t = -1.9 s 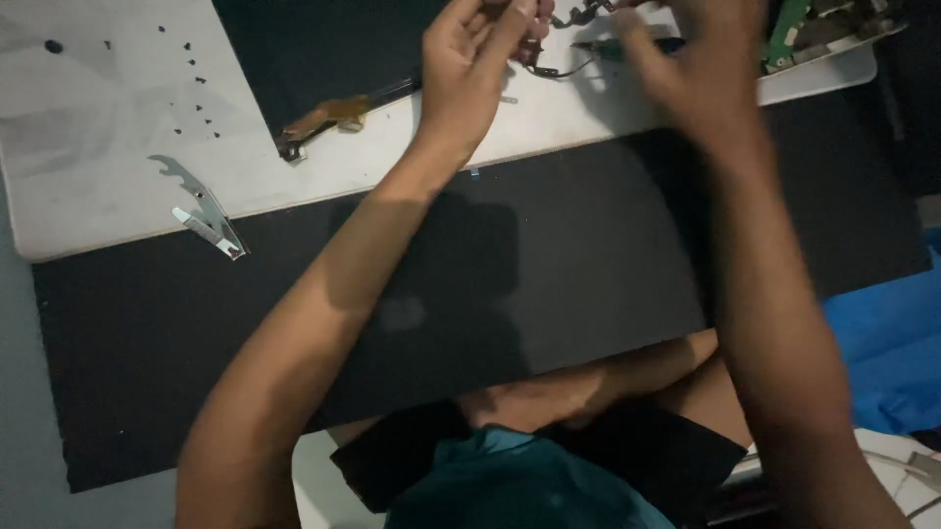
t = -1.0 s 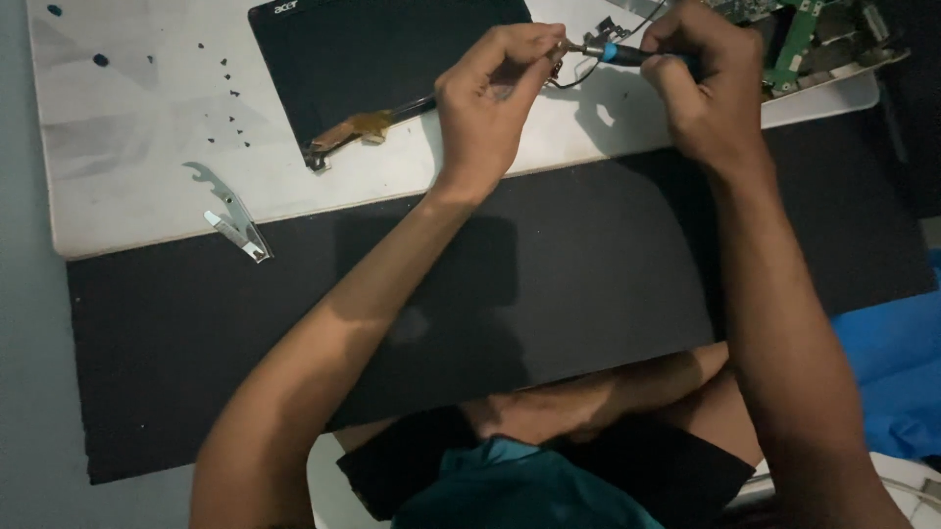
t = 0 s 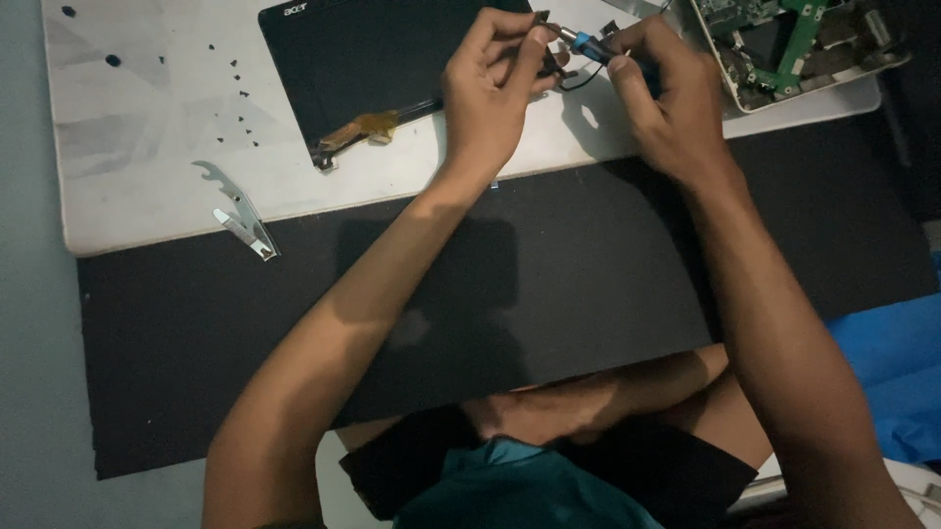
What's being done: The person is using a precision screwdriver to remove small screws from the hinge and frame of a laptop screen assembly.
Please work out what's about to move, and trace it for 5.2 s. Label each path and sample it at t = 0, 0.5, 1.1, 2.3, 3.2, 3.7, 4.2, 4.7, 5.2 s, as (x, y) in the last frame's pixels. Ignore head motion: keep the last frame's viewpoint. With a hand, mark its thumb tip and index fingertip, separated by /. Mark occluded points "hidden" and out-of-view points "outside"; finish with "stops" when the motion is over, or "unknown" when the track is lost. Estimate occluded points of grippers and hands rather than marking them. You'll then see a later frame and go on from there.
blue and black precision screwdriver: (609, 57) (605, 55) (601, 67) (617, 63) (630, 71) (633, 63) (628, 62) (613, 68) (624, 72)
left hand: (540, 49)/(542, 31) (539, 46)/(539, 33) (549, 47)/(552, 37) (547, 58)/(550, 46) (555, 64)/(559, 33) (556, 63)/(562, 38) (552, 63)/(555, 37) (542, 56)/(546, 41) (549, 59)/(546, 35)
right hand: (618, 60)/(614, 58) (617, 56)/(611, 58) (602, 59)/(594, 81) (642, 53)/(643, 40) (673, 45)/(674, 31) (665, 55)/(673, 32) (649, 39)/(661, 44) (639, 54)/(646, 44) (661, 53)/(654, 56)

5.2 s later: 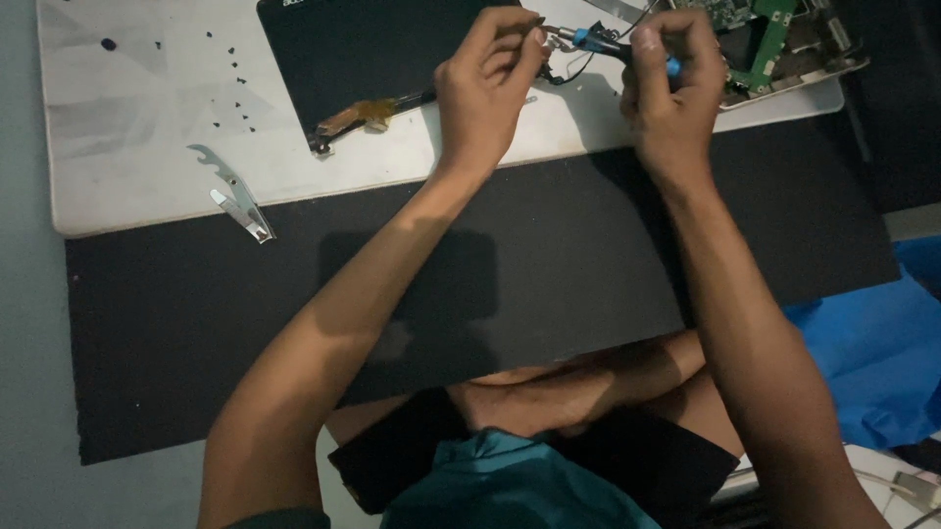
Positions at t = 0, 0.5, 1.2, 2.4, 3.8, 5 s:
right hand: (645, 43)/(639, 46) (647, 41)/(642, 45) (645, 48)/(639, 50) (629, 51)/(627, 43) (637, 62)/(621, 53) (635, 47)/(652, 35)

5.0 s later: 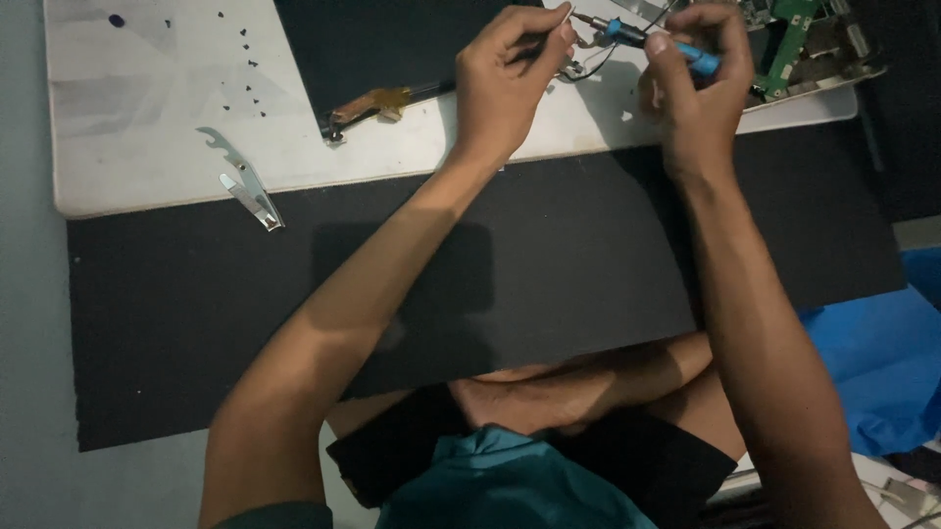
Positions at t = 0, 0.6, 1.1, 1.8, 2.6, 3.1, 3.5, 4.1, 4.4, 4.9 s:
blue and black precision screwdriver: (644, 41) (636, 46) (640, 40) (644, 45) (641, 44) (638, 56) (631, 65) (593, 122) stops
small metal hinge bracket: (568, 15) (565, 12) (566, 12) (569, 13) (567, 13) (569, 11) (571, 15) (600, 43) (605, 48) (602, 55)
left hand: (567, 40)/(572, 17) (560, 36)/(568, 21) (562, 37)/(568, 18) (566, 38)/(572, 21) (562, 37)/(567, 7) (563, 39)/(569, 7) (566, 37)/(570, 4) (595, 59)/(606, 30) (598, 62)/(613, 36) (596, 69)/(610, 30)
right hand: (658, 44)/(675, 33) (670, 36)/(669, 35) (654, 49)/(680, 30) (676, 36)/(681, 32) (657, 49)/(678, 31) (655, 39)/(661, 36) (651, 57)/(663, 42) (614, 45)/(601, 55) (611, 47)/(602, 55) (600, 63)/(613, 71)

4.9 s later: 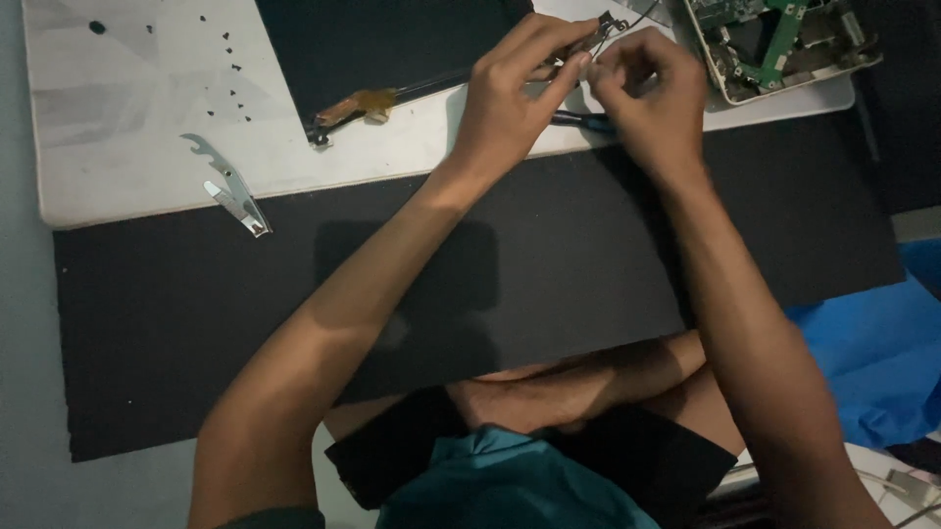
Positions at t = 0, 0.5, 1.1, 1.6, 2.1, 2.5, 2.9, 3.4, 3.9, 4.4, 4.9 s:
small metal hinge bracket: (591, 51) (592, 52) (591, 51) (618, 42) (627, 33) (614, 38) (636, 31) hidden hidden hidden hidden
left hand: (585, 67)/(598, 26) (589, 69)/(602, 33) (591, 68)/(608, 37) (571, 49)/(576, 24) (570, 51)/(575, 32) (570, 53)/(578, 34) (563, 50)/(562, 43) (514, 83)/(511, 82) (530, 58)/(522, 52) (525, 57)/(534, 44) (522, 76)/(529, 38)
right hand: (590, 60)/(604, 67) (591, 64)/(597, 75) (602, 62)/(598, 42) (636, 48)/(636, 44) (640, 33)/(641, 42) (624, 42)/(610, 49) (651, 47)/(643, 32) (598, 65)/(598, 56) (595, 65)/(594, 60) (607, 39)/(606, 29) (608, 59)/(618, 71)

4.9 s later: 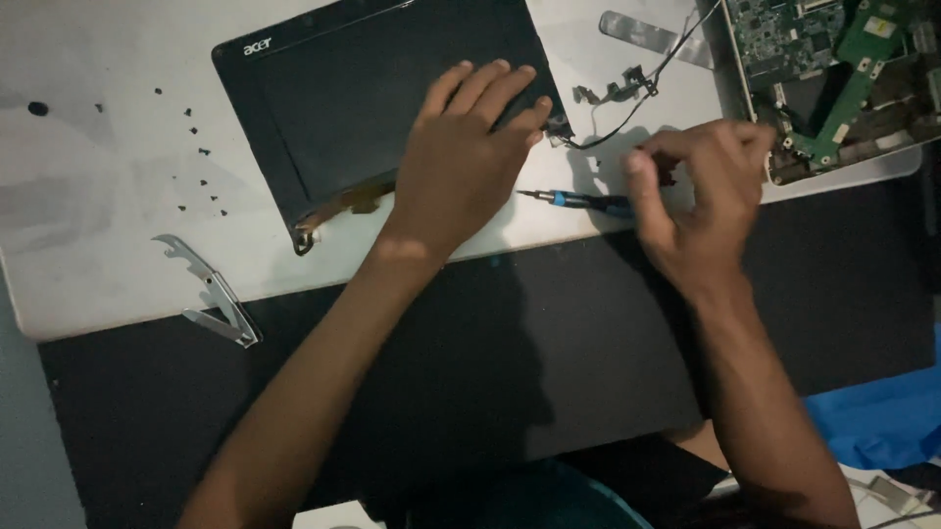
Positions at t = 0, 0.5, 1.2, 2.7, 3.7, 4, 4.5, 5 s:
small metal hinge bracket: hidden (586, 158) (562, 144) (566, 147) (570, 141) stops
left hand: (532, 137)/(543, 100) (527, 125)/(557, 97) (513, 115)/(558, 90) (522, 116)/(558, 85) (524, 111)/(557, 93) (526, 118)/(557, 91) (515, 112)/(556, 93) unknown
right hand: (634, 154)/(645, 160) (613, 184)/(586, 148) (574, 143)/(578, 138) (581, 161)/(575, 152) (589, 148)/(600, 123) (587, 145)/(591, 128) (597, 136)/(590, 131) (590, 153)/(583, 134)

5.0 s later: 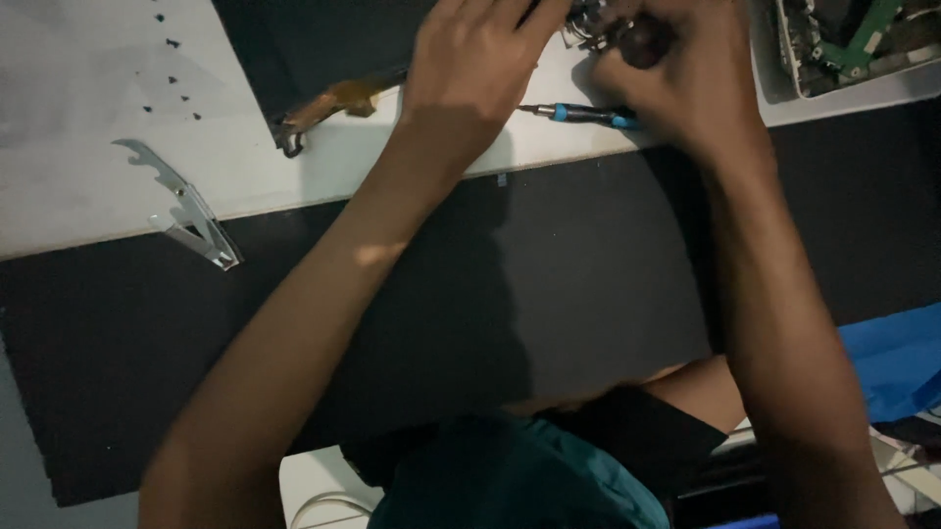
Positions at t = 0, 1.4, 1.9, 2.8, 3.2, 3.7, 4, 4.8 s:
right hand: (605, 59)/(599, 36) (613, 53)/(616, 10) (611, 41)/(607, 16) (641, 36)/(640, 21) (618, 37)/(621, 6) (617, 45)/(624, 2) (612, 50)/(616, 7) (606, 44)/(615, 9)

